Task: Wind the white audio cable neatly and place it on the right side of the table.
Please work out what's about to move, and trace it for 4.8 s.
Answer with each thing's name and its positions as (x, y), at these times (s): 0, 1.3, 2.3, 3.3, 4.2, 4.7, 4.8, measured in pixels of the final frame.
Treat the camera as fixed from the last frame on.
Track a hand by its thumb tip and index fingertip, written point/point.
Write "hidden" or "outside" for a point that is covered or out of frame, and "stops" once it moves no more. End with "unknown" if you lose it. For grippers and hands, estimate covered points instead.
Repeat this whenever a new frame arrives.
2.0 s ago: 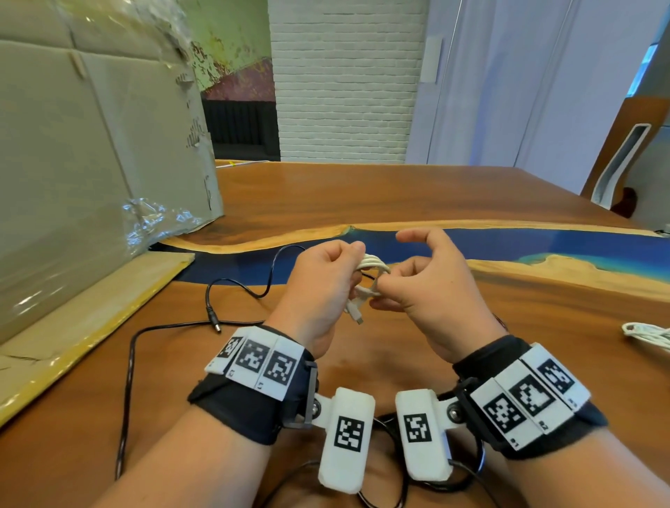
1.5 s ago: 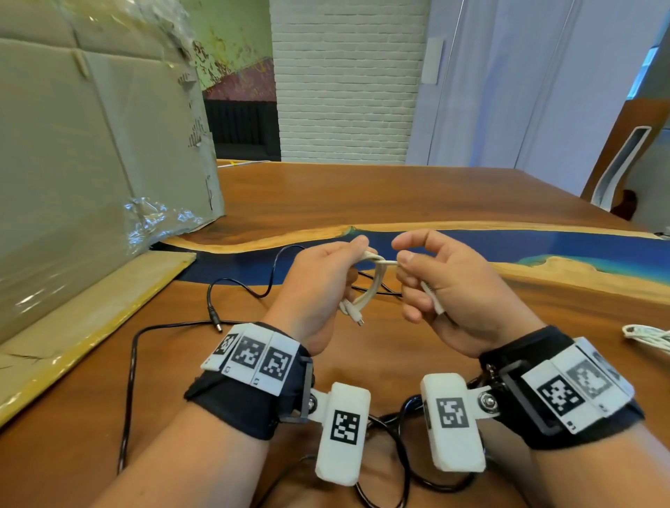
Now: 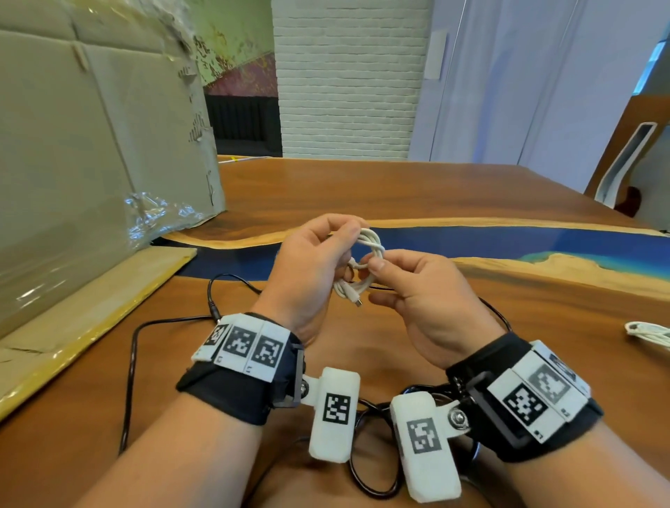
white cable: (361, 264) (370, 263) (362, 265) (375, 272) (371, 268) (387, 257) (389, 259)
left hand: (350, 227)/(368, 233) (354, 230)/(369, 233) (357, 225)/(369, 226) (367, 238)/(381, 237) (370, 238)/(385, 234) (378, 254)/(402, 217) (375, 266)/(406, 219)
right hand: (370, 261)/(357, 265) (382, 278)/(381, 226) (354, 288)/(357, 241) (370, 295)/(375, 268) (368, 292)/(383, 258) (394, 252)/(413, 247) (394, 253)/(411, 247)

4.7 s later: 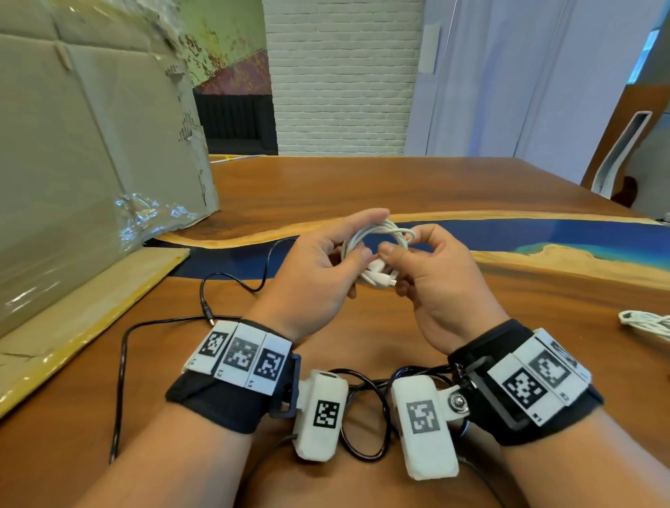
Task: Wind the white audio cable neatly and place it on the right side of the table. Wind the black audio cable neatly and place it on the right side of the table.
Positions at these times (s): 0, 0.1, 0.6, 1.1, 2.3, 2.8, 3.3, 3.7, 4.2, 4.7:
white cable: (376, 251) (378, 254) (378, 254) (358, 230) (642, 274) (659, 324) outside stops
black cable: (377, 392) (377, 392) (377, 392) (377, 392) hidden hidden hidden (370, 404) (317, 358) (369, 330)
left hand: (367, 249)/(390, 212) (364, 261)/(394, 213) (358, 263)/(383, 212) (353, 240)/(345, 192) unknown
right hand: (383, 247)/(403, 241) (384, 248)/(401, 242) (388, 253)/(395, 233) (387, 259)/(391, 258) (662, 276)/outside unknown

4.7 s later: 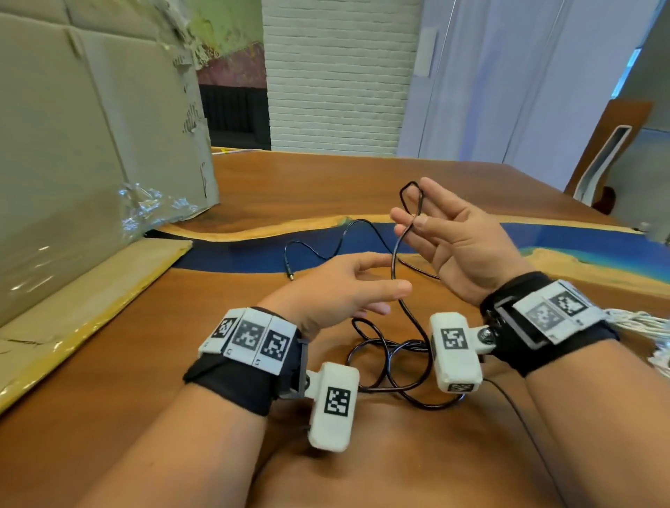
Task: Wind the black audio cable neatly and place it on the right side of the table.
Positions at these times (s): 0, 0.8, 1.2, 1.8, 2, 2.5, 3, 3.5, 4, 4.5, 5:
black cable: (396, 319) (367, 346) (391, 271) (351, 226) (347, 225) (363, 231) (383, 267) (409, 248) (420, 277) (397, 258) (385, 250)
left hand: (411, 283)/(401, 260) (317, 223)/(332, 221) (398, 270)/(391, 243) (278, 197)/(285, 194) (254, 193)/(263, 188) (292, 206)/(260, 201) (367, 236)/(370, 263) (257, 192)/(276, 191) (363, 234)/(369, 229) (334, 236)/(345, 232) (295, 212)/(309, 205)
right hand: (415, 220)/(422, 184) (399, 349)/(373, 322) (419, 253)/(414, 246) (421, 272)/(417, 271) (436, 258)/(438, 267) (468, 232)/(441, 232) (426, 245)/(407, 264) (484, 233)/(488, 267) (469, 227)/(458, 267) (500, 220)/(484, 247) (486, 249)/(474, 237)

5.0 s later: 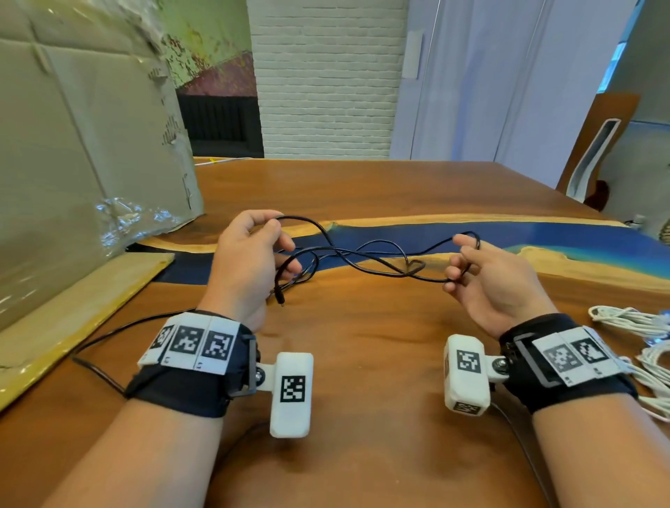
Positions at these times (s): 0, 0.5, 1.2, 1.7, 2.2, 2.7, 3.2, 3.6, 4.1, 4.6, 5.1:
black cable: (361, 257) (353, 241) (338, 253) (341, 244) (371, 253) (386, 252) (386, 254) (390, 296) (359, 265) (377, 254) (360, 259)
left hand: (268, 222)/(281, 214) (185, 215)/(189, 197) (233, 189)/(250, 170) (166, 215)/(165, 193) (330, 233)/(329, 212) (337, 241)/(356, 240) (348, 229)/(376, 257) (373, 284)/(386, 320) (327, 234)/(329, 221) (362, 258)/(359, 259) (277, 221)/(286, 234)
right hand: (466, 250)/(454, 238) (524, 246)/(512, 228) (354, 299)/(361, 288) (493, 250)/(476, 238) (447, 234)/(418, 224) (471, 231)/(446, 215) (415, 271)/(404, 260) (390, 272)/(376, 284) (426, 236)/(417, 240) (407, 251)/(415, 264) (419, 286)/(401, 266)

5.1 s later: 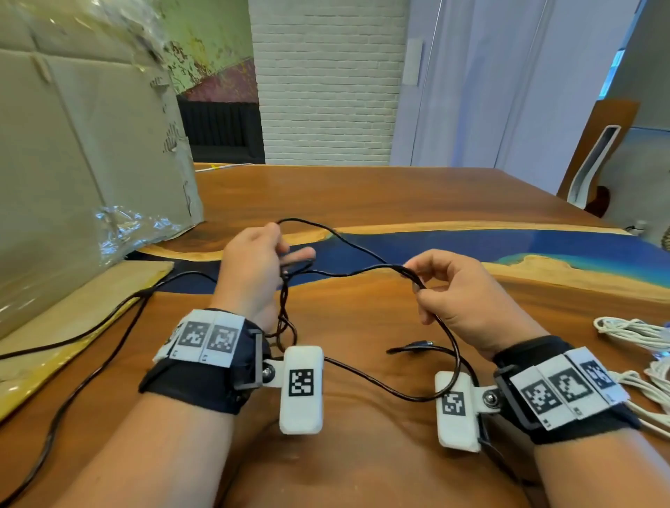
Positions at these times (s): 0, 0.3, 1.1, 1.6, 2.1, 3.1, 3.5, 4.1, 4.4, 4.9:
black cable: (361, 270) (358, 281) (371, 281) (367, 294) (353, 272) (355, 222) (349, 251) (341, 261) (343, 266) (335, 249)
left hand: (277, 232)/(286, 245) (311, 219)/(328, 256) (369, 271)/(365, 292) (325, 242)/(342, 224) (345, 246)/(334, 282) (321, 229)/(332, 227) (327, 240)/(337, 253) (296, 220)/(309, 232) (261, 222)/(278, 217) (300, 211)/(313, 228)
right hand: (421, 298)/(403, 278) (423, 287)/(416, 268) (382, 279)/(371, 278) (396, 279)/(385, 272) (372, 263)/(371, 266) (371, 241)/(376, 200) (408, 248)/(380, 248) (391, 251)/(393, 246) (420, 240)/(405, 238) (395, 262)/(386, 255)

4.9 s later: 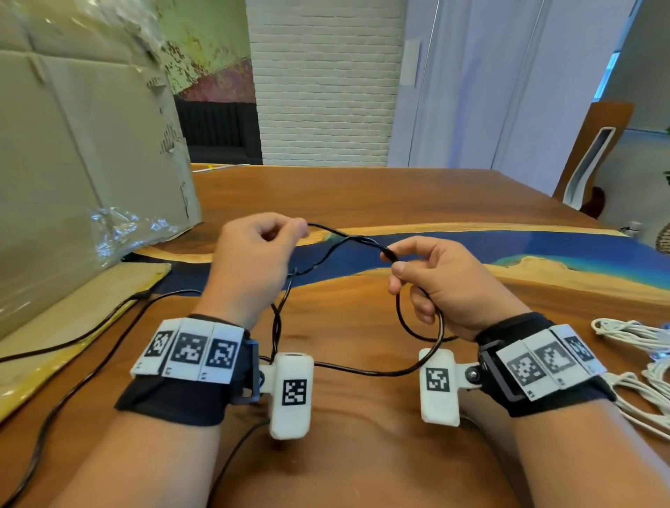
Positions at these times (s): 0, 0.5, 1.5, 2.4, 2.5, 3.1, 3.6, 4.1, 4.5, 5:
black cable: (335, 251) (336, 274) (304, 280) (265, 296) (258, 293) (329, 293) (351, 309) (320, 279) (332, 275) (318, 209)
left hand: (300, 213)/(312, 231) (304, 243)/(331, 231) (245, 179)/(257, 191) (177, 173)/(177, 227) (180, 176)/(178, 229) (250, 209)/(240, 223) (335, 265)/(345, 239) (283, 205)/(288, 226) (306, 219)/(309, 236) (218, 203)/(228, 220)
right hand: (395, 265)/(385, 257) (407, 260)/(399, 256) (432, 254)/(422, 238) (305, 270)/(311, 240) (292, 257)/(307, 232) (355, 237)/(347, 220) (368, 254)/(356, 231) (343, 297)/(343, 300) (313, 308)/(313, 270) (410, 236)/(380, 239)

